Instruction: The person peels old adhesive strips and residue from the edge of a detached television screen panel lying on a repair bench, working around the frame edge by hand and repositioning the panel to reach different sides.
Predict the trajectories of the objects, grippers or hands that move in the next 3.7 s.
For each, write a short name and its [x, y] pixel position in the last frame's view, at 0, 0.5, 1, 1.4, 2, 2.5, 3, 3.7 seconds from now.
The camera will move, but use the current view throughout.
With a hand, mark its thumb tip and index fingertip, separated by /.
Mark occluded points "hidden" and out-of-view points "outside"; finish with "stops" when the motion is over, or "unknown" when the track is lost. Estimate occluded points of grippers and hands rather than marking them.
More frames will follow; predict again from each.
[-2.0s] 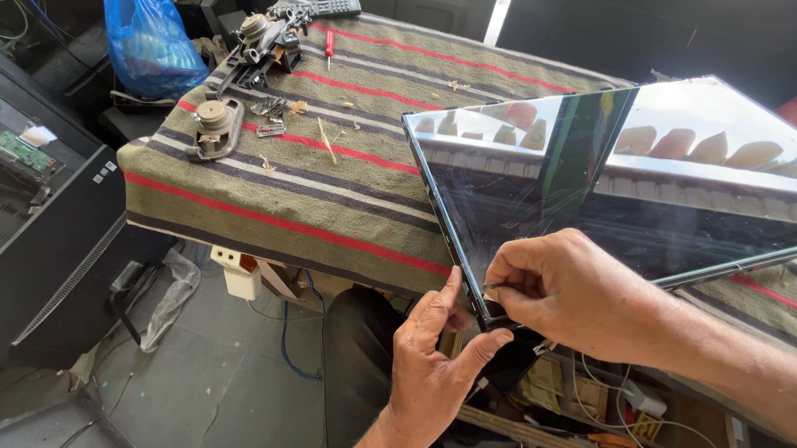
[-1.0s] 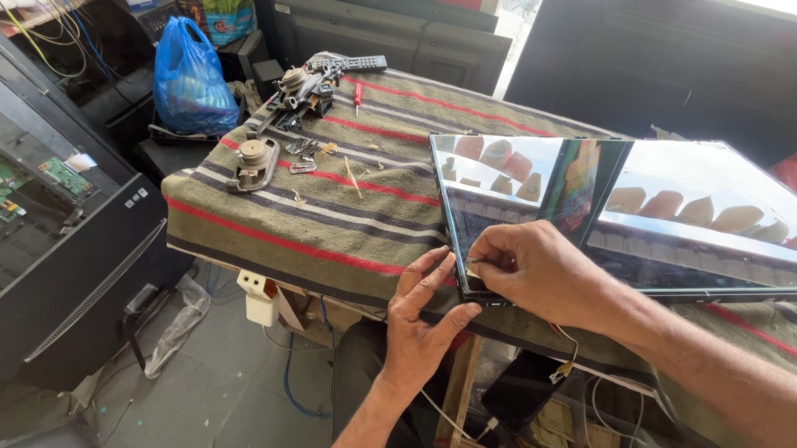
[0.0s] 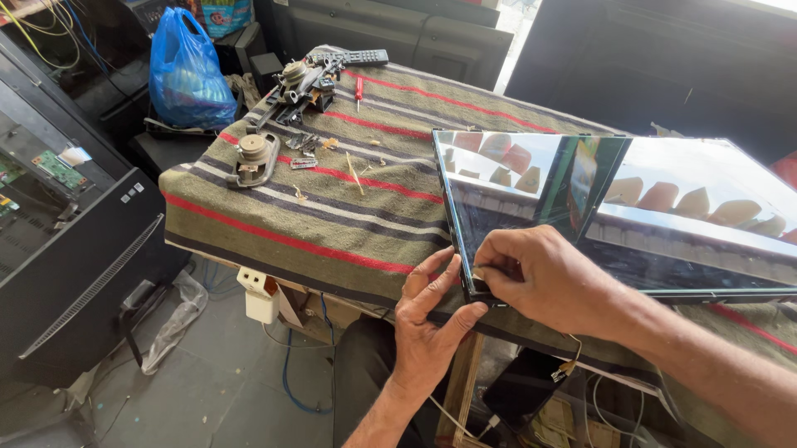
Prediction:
thin razor blade: [479, 275] [480, 283] [478, 277] [479, 278] [477, 291] [476, 293] [476, 272] [642, 240]
left hand: [485, 310]/[459, 259] [485, 312]/[459, 261] [487, 313]/[461, 261] [487, 314]/[460, 261] [487, 314]/[460, 263] [486, 314]/[460, 262] [480, 312]/[458, 265] [455, 327]/[462, 286]
right hand: [486, 277]/[488, 273] [486, 286]/[484, 279] [485, 280]/[482, 270] [484, 280]/[485, 273] [484, 294]/[481, 284] [481, 300]/[485, 291] [482, 273]/[481, 264] [644, 245]/[640, 241]

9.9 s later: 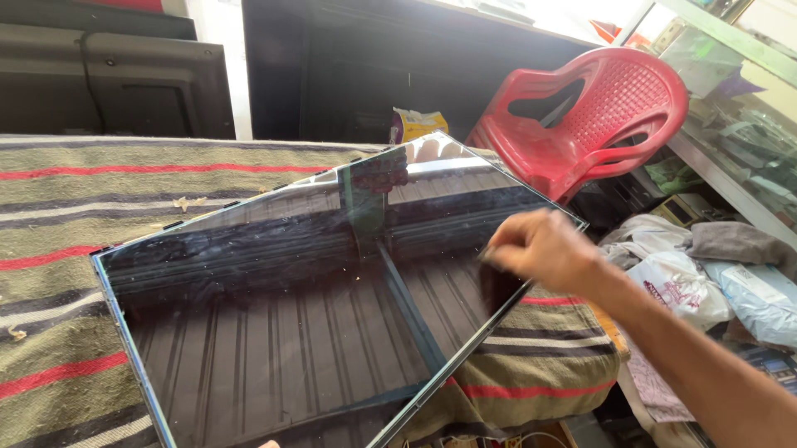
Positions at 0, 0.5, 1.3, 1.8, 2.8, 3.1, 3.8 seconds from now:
glossy television screen panel: hidden [347, 279] [353, 278] [357, 279] [377, 274] [384, 268] [377, 278]
thin razor blade: [486, 255] [449, 291] [448, 294] [460, 260] [386, 279] [343, 329] [303, 416]
right hand: [495, 253]/[493, 248] [462, 288]/[464, 284] [470, 294]/[471, 290] [471, 260]/[470, 255] [403, 273]/[405, 270] [360, 312]/[363, 311] [342, 390]/[334, 383]

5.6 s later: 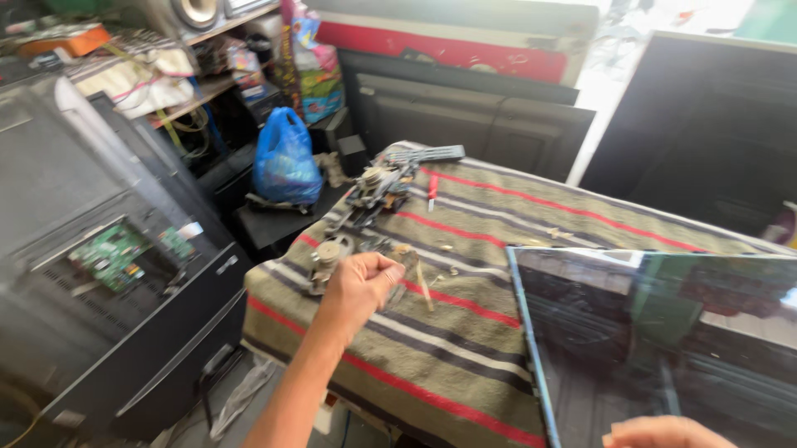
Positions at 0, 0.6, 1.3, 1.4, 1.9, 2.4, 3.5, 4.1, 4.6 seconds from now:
glossy television screen panel: [697, 361] [697, 361] [697, 361] [697, 361] [697, 361] [664, 355] [682, 384] [708, 376] [729, 373]
thin razor blade: [401, 271] [652, 353] [527, 420] [518, 427] outside outside outside outside [760, 313]
left hand: [401, 267]/[403, 276] [583, 343]/[588, 359] [516, 409]/[505, 408] [507, 423]/[500, 416] [511, 380]/[523, 371] [537, 279]/[530, 238] [476, 321]/[486, 273] [493, 327]/[501, 274] [511, 323]/[511, 271]
right hand: [629, 436]/[627, 409] [619, 339]/[603, 342] [564, 386]/[554, 367] [538, 425]/[527, 400] outside outside outside [789, 313]/[790, 317] [745, 335]/[744, 336]

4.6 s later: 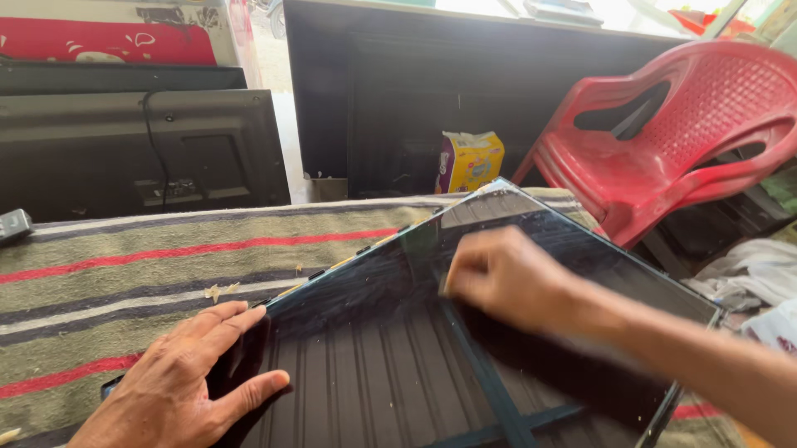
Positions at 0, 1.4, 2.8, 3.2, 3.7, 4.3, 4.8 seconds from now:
glossy television screen panel: [455, 330] [471, 346] [354, 326] [364, 331] [378, 331] [382, 326] [432, 332]
thin razor blade: [445, 285] [439, 338] [575, 326] [635, 321] outside [483, 438] [570, 363]
left hand: [271, 383]/[250, 315] [244, 294]/[247, 281] [305, 259]/[296, 252] [318, 275]/[295, 286] [320, 274]/[310, 284] [327, 280]/[329, 278] [350, 344]/[352, 337]
right hand: [455, 275]/[456, 274] [456, 332]/[454, 331] [570, 331]/[572, 325] [616, 329]/[621, 328] outside [497, 441]/[498, 435] [574, 373]/[565, 374]

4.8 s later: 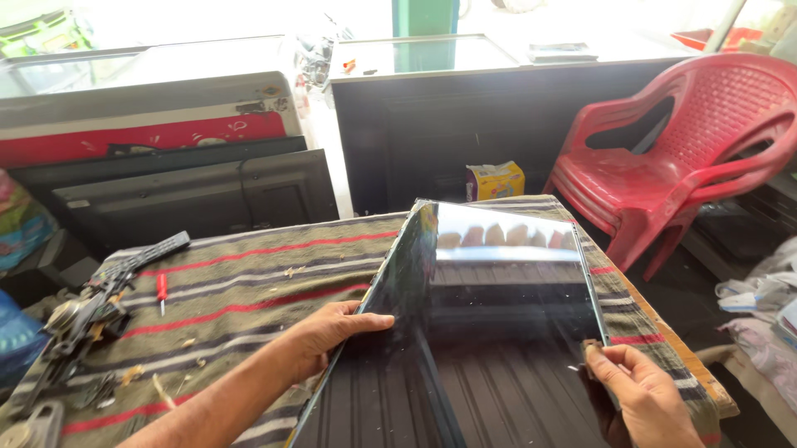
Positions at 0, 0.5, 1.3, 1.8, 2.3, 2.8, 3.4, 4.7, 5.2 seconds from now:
glossy television screen panel: [467, 336] [505, 325] [497, 321] [499, 315] [506, 311] [538, 293] [483, 282] [478, 285] [502, 261]
thin razor blade: [590, 350] [606, 308] hidden hidden hidden hidden hidden [503, 323] [432, 378]
left hand: [386, 320]/[390, 321] [418, 378]/[407, 369] [422, 390]/[417, 395] [354, 200]/[337, 214] [389, 208]/[384, 222] [340, 247]/[354, 267] [262, 406]/[279, 396] [301, 383]/[295, 359] [304, 385]/[330, 343]
right hand: [594, 358]/[589, 361] [606, 310]/[606, 316] [597, 282]/[592, 286] [605, 261]/[604, 262] [597, 249]/[595, 248] [567, 232]/[566, 231] [518, 214]/[517, 214] [509, 324]/[508, 325] [437, 378]/[438, 378]

